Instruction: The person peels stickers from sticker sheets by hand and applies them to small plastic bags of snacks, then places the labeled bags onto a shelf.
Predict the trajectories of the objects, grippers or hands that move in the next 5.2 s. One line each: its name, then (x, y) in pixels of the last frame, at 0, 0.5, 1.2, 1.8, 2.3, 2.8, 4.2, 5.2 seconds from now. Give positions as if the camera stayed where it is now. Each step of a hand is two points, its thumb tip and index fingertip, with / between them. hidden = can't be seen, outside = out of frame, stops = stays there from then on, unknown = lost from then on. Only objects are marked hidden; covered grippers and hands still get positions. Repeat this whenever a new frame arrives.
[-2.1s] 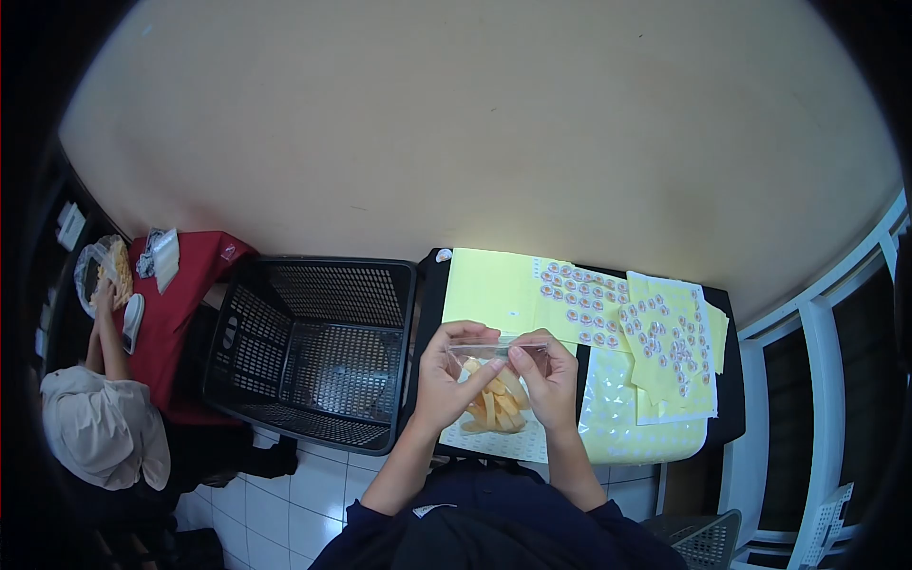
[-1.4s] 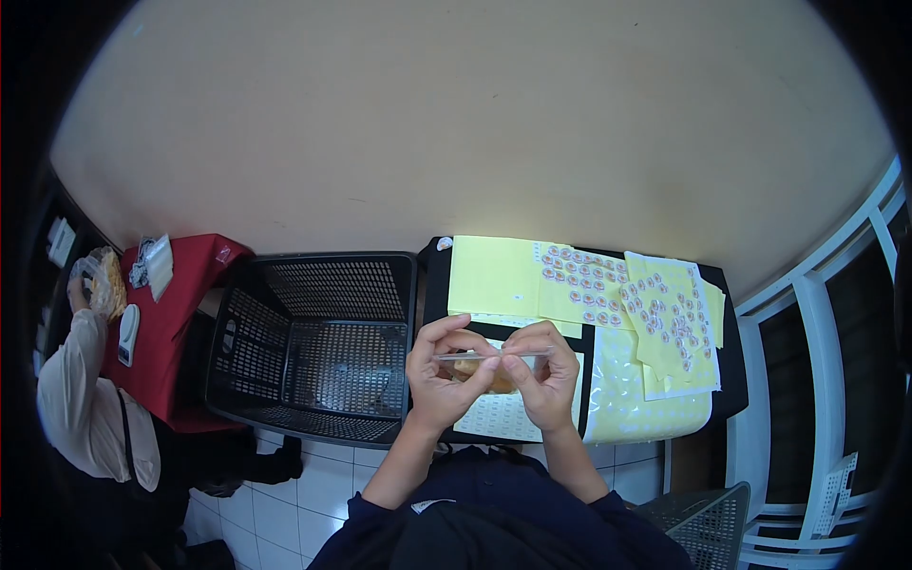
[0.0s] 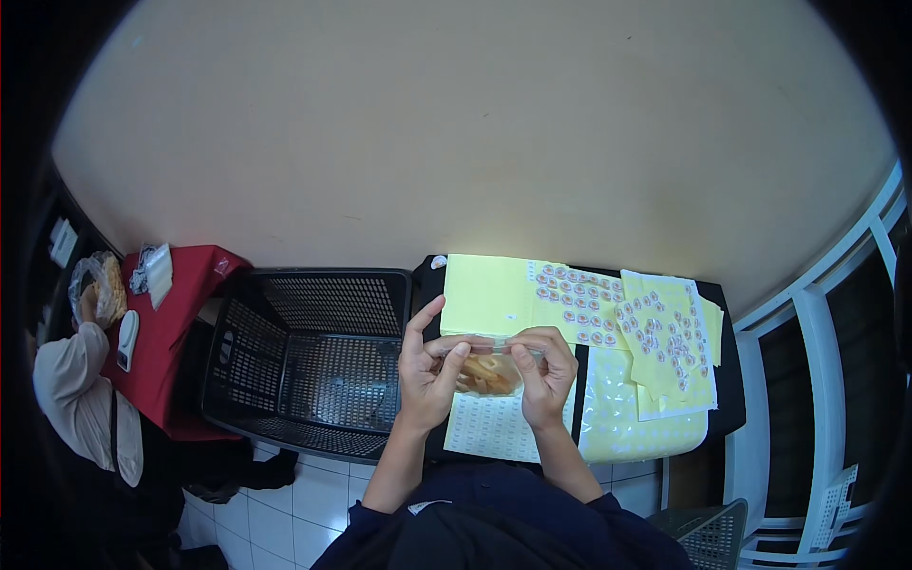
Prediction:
clear zip bag of yellow snacks: (486, 369) (493, 356) (481, 384) (483, 376) (485, 378) hidden (479, 334) (484, 331)
round pink logo sticker: (542, 292) (542, 292) (542, 292) (542, 292) (542, 292) (543, 286) (530, 333) (495, 341)
left hand: (464, 346)/(438, 302) (463, 337)/(432, 285) (460, 354)/(430, 304) (473, 371)/(484, 364) (472, 373)/(485, 368) unknown
right hand: (516, 347)/(511, 345) (519, 335)/(515, 334) (495, 376)/(499, 374) (556, 306)/(553, 301) (545, 291)/(549, 283) (546, 288)/(549, 288) (534, 337)/(531, 336) (500, 345)/(508, 348)

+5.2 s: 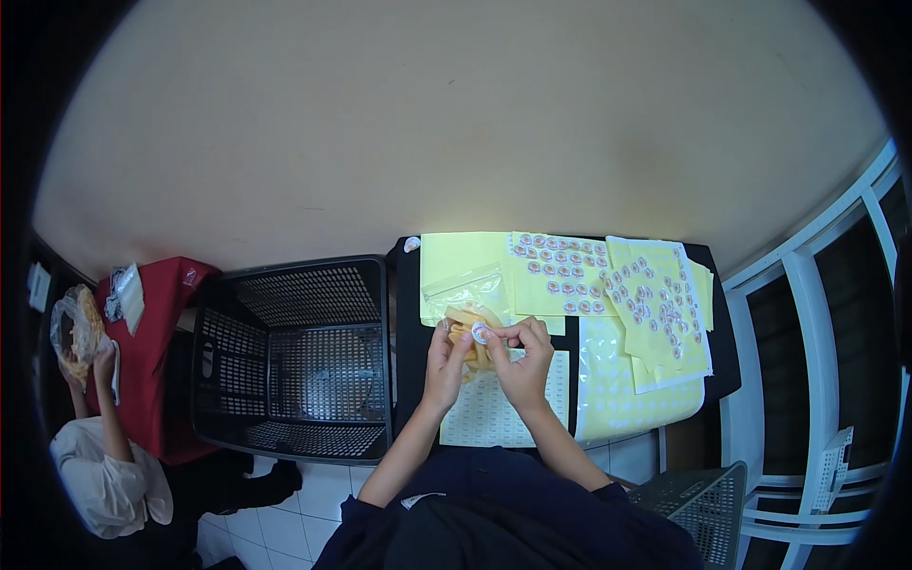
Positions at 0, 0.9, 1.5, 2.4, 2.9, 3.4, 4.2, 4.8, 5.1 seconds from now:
clear zip bag of yellow snacks: (467, 322) (468, 334) (472, 336) (369, 373) (425, 381) (433, 375) (428, 375) (452, 399) (462, 415)
round pink logo sticker: (480, 333) (479, 345) (482, 347) (369, 375) (420, 375) (426, 370) (424, 371) (462, 409) hidden
small white rectangular label: hidden hidden hidden hidden hidden hidden (477, 356) (480, 373) (458, 398)
left hand: (467, 334)/(466, 315) (471, 333)/(469, 325) (483, 348)/(472, 325) (368, 384)/(363, 360) (410, 380)/(428, 371) (420, 372)/(439, 368) (422, 375)/(432, 368) (473, 413)/(449, 369) (486, 431)/(468, 382)
right hand: (487, 336)/(495, 339) (481, 350)/(528, 295) (489, 336)/(529, 290) (469, 375)/(476, 343) (467, 375)/(468, 352) (461, 376)/(463, 359) (476, 358)/(477, 354) (482, 378)/(480, 363) (466, 402)/(469, 362)

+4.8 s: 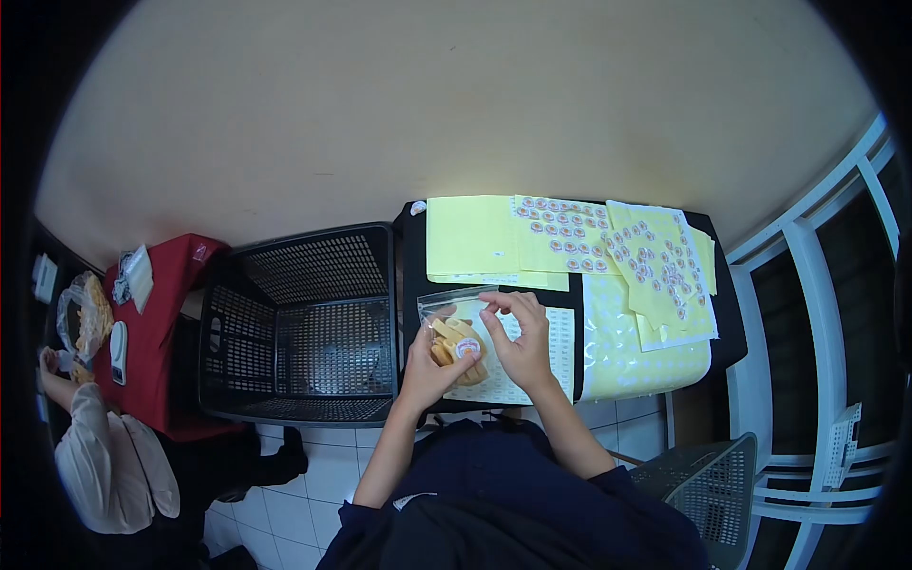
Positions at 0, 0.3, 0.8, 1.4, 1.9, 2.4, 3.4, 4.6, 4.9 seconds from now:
clear zip bag of yellow snacks: (457, 339) (467, 352) (466, 356) (469, 360) (484, 361) (509, 335) (544, 503) outside outside
round pink logo sticker: (467, 349) hidden hidden hidden (505, 377) (517, 349) (535, 516) outside outside
small white rectangular label: (484, 309) (463, 331) (462, 333) hidden hidden (482, 314) (548, 474) outside outside
left hand: (478, 355)/(454, 312) (492, 372)/(473, 320) (493, 373)/(472, 320) (496, 376)/(471, 320) (512, 386)/(494, 324) (526, 361)/(501, 288) (545, 517)/(562, 493) outside outside
right hand: (486, 314)/(484, 299) (470, 335)/(473, 293) (469, 334)/(477, 294) (473, 332)/(482, 293) (478, 325)/(497, 284) (542, 321)/(581, 279) (533, 525)/(545, 513) outside outside

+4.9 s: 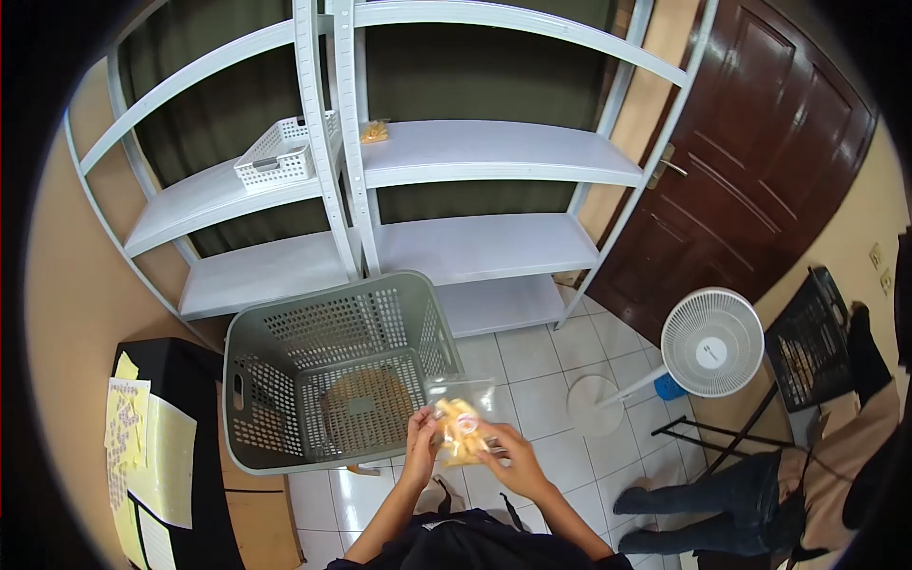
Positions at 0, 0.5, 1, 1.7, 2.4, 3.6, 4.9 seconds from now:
clear zip bag of yellow snacks: (462, 425) (452, 198) (380, 152) (373, 156) (373, 156) hidden hidden
round pink logo sticker: (466, 423) (458, 189) hidden hidden hidden hidden hidden
left hand: (431, 424)/(430, 411) (408, 426)/(386, 415) (427, 427)/(398, 431) (415, 446)/(384, 456) outside outside outside
right hand: (478, 455)/(476, 426) (463, 220)/(468, 196) (383, 150)/(389, 141) (399, 158)/(405, 150) outside (169, 545)/(179, 550) (154, 529)/(157, 528)

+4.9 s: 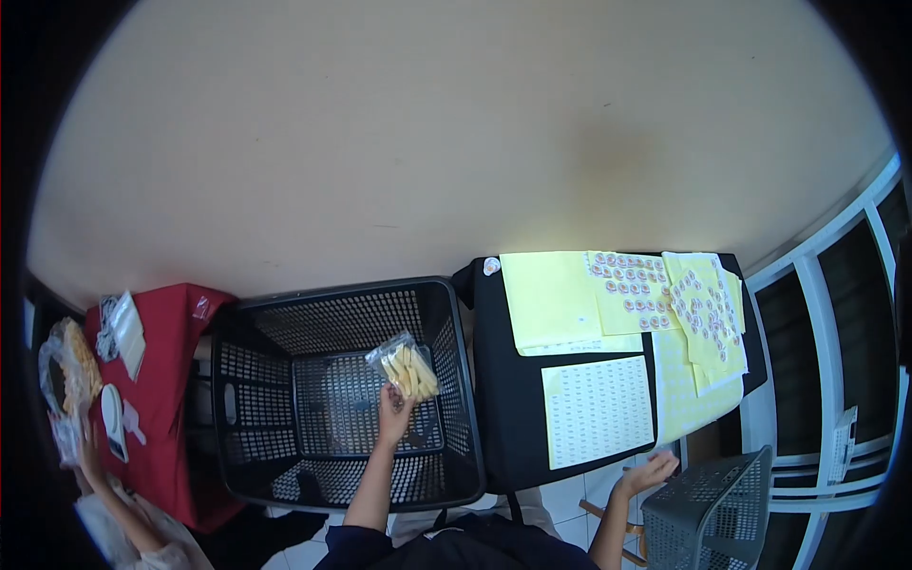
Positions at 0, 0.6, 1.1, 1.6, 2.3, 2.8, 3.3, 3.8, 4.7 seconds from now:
clear zip bag of yellow snacks: (405, 368) (637, 434) (694, 437) (681, 446) (689, 443) (691, 425) (685, 407) (683, 398) (681, 400)
left hand: (413, 400)/(396, 384) (596, 450)/(584, 432) (666, 417)/(663, 414) (656, 416)/(651, 409) (668, 420)/(660, 394) (669, 406)/(655, 373) (662, 389)/(645, 363) (653, 384)/(626, 339) (647, 387)/(631, 365)
right hand: (664, 452)/(659, 449) (645, 419)/(644, 399) (683, 408)/(680, 403) (675, 402)/(674, 400) (677, 420)/(678, 414) (677, 403)/(677, 397) (668, 388)/(668, 382) (674, 385)/(678, 368) (674, 381)/(680, 380)

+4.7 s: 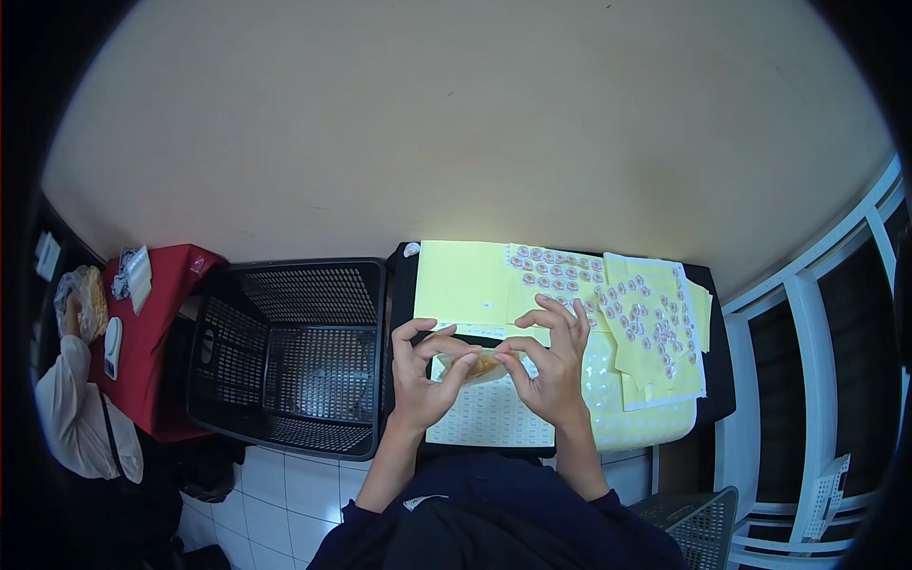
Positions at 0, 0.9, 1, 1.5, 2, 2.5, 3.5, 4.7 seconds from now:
clear zip bag of yellow snacks: (476, 365) (481, 371) (480, 376) (479, 383) (459, 377) hidden hidden (459, 321)
round pink logo sticker: (577, 321) (577, 321) (577, 321) (577, 321) (577, 321) (577, 319) (579, 321) (490, 335)
left hand: (470, 354)/(435, 320) (450, 354)/(431, 310) (447, 356)/(431, 315) (478, 382)/(476, 357) (440, 356)/(466, 358) unknown
right hand: (502, 355)/(508, 354) (518, 357)/(520, 353) (516, 357)/(516, 354) (518, 355)/(525, 355) (583, 331)/(588, 324) (581, 322)/(584, 317) (580, 319)/(584, 322) (493, 335)/(493, 335)

